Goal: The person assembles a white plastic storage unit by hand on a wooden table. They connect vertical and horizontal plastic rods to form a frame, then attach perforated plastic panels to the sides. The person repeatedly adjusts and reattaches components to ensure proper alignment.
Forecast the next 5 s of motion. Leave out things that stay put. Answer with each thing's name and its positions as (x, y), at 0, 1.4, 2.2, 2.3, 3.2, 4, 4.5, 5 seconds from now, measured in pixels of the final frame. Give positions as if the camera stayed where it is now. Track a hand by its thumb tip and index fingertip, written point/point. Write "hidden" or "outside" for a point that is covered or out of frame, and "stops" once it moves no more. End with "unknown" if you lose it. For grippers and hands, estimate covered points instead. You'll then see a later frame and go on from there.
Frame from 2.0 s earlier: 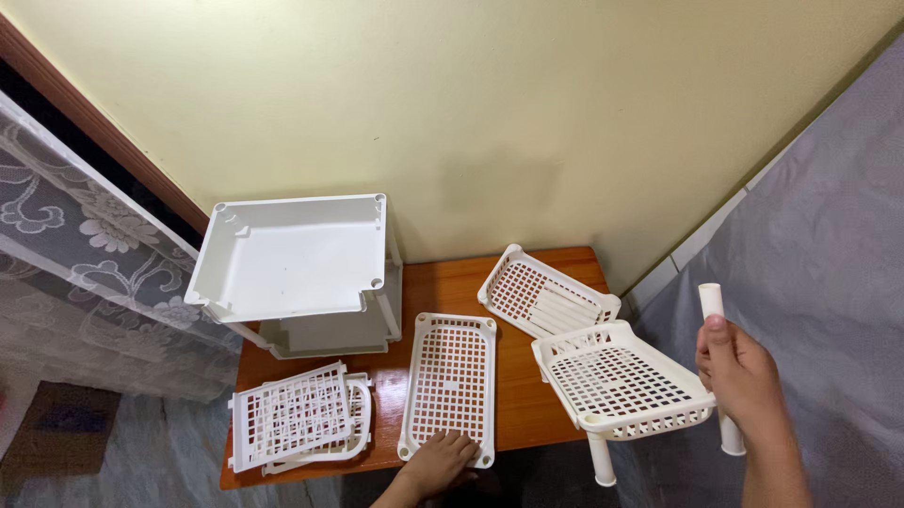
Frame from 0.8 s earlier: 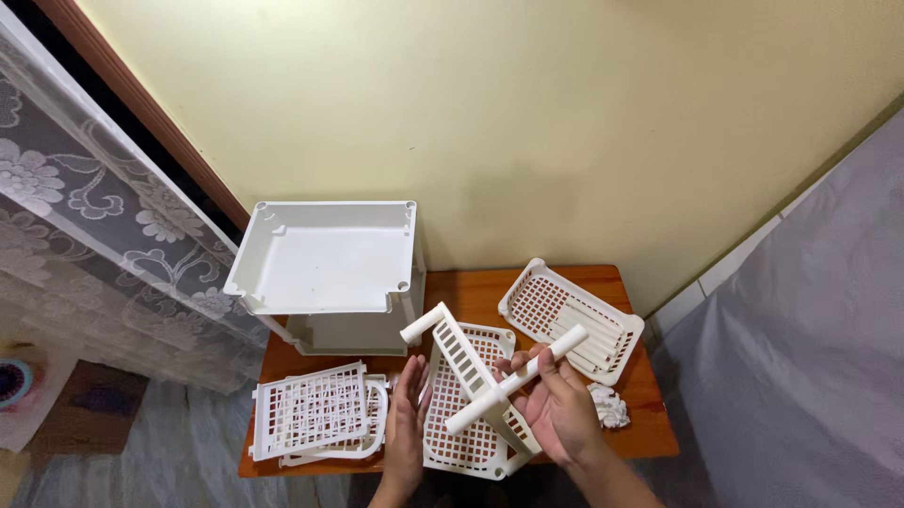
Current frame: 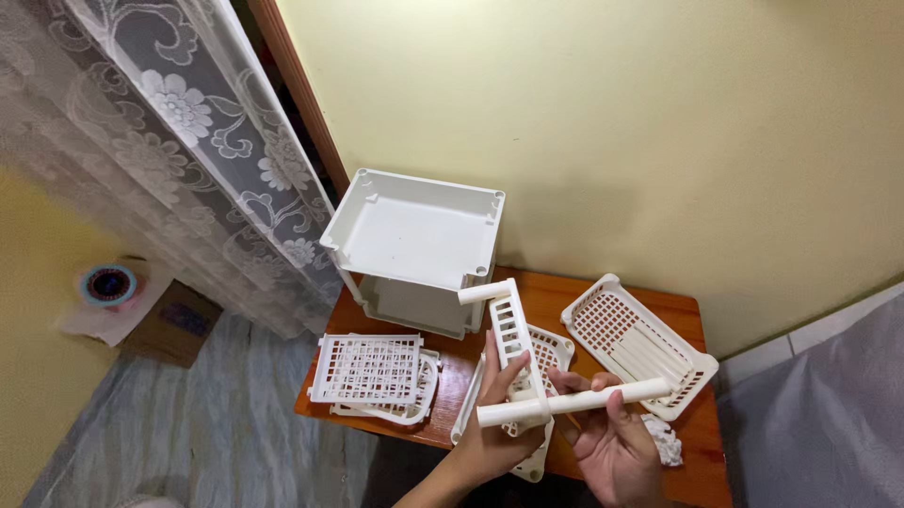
white perforated basket tray with short legs: (520, 360) (529, 360) (538, 353) (537, 350) (543, 351) (552, 356) (545, 352) (539, 349)
white plastic rod: (610, 397) (598, 419) (602, 421) (602, 416) (597, 431) (603, 442) (605, 434) (598, 429)
left hand: (548, 430)/(526, 353) (536, 412)/(542, 368) (542, 409)/(544, 365) (541, 408)/(542, 363) (548, 406)/(544, 365) (552, 412)/(554, 374) (556, 409)/(548, 370) (538, 406)/(544, 369)
right hand: (620, 392)/(597, 390) (574, 409)/(603, 443) (578, 433)/(612, 426) (574, 429)/(610, 426) (576, 432)/(596, 445) (585, 421)/(625, 464) (581, 437)/(608, 444) (576, 437)/(607, 437)

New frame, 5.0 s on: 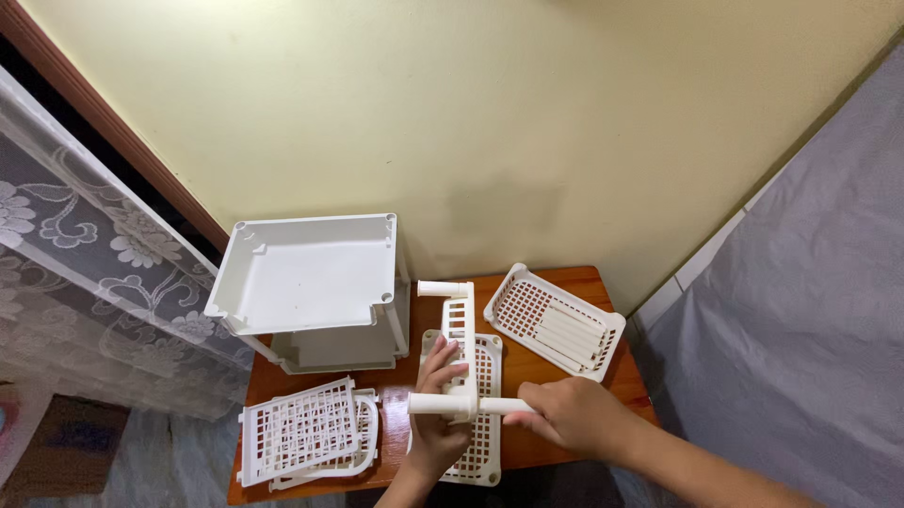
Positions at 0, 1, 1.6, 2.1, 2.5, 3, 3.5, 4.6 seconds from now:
white perforated basket tray with short legs: (459, 350) (446, 358) (448, 361) (441, 361) (441, 361) (446, 364) (457, 376) (499, 370)
white plastic rod: (528, 408) (534, 396) (524, 391) (560, 343) (563, 345) (563, 345) hidden hidden
left hand: (472, 404)/(466, 369) (466, 398)/(440, 362) (472, 406)/(444, 367) (462, 399)/(434, 365) (465, 400)/(434, 364) (465, 401)/(438, 366) (462, 407)/(437, 370) (464, 404)/(422, 368)
right hand: (510, 423)/(539, 412) (524, 404)/(551, 404) (521, 392)/(527, 401) (564, 351)/(571, 343) (561, 354)/(567, 346) (561, 355)/(568, 342) (529, 341)/(532, 335) (561, 367)/(544, 380)

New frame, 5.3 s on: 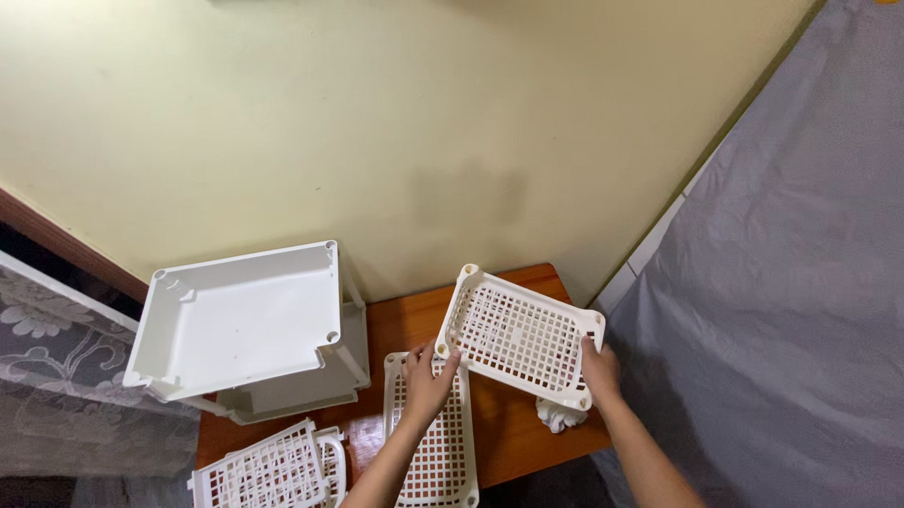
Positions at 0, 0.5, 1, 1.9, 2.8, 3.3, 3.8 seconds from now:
white perforated basket tray with short legs: (520, 336) (529, 319) (534, 319) (540, 326) (541, 327) (536, 327) (534, 317)
left hand: (457, 355)/(436, 338) (465, 319)/(459, 311) (470, 318)/(464, 313) (477, 328)/(466, 319) (478, 327)/(466, 321) (462, 341)/(443, 333) (408, 441)/(396, 428)
right hand: (585, 337)/(580, 346) (585, 321)/(586, 326) (585, 327)/(583, 326) (594, 338)/(593, 335) (589, 339)/(584, 336) (591, 337)/(611, 335) (517, 359)/(527, 339)

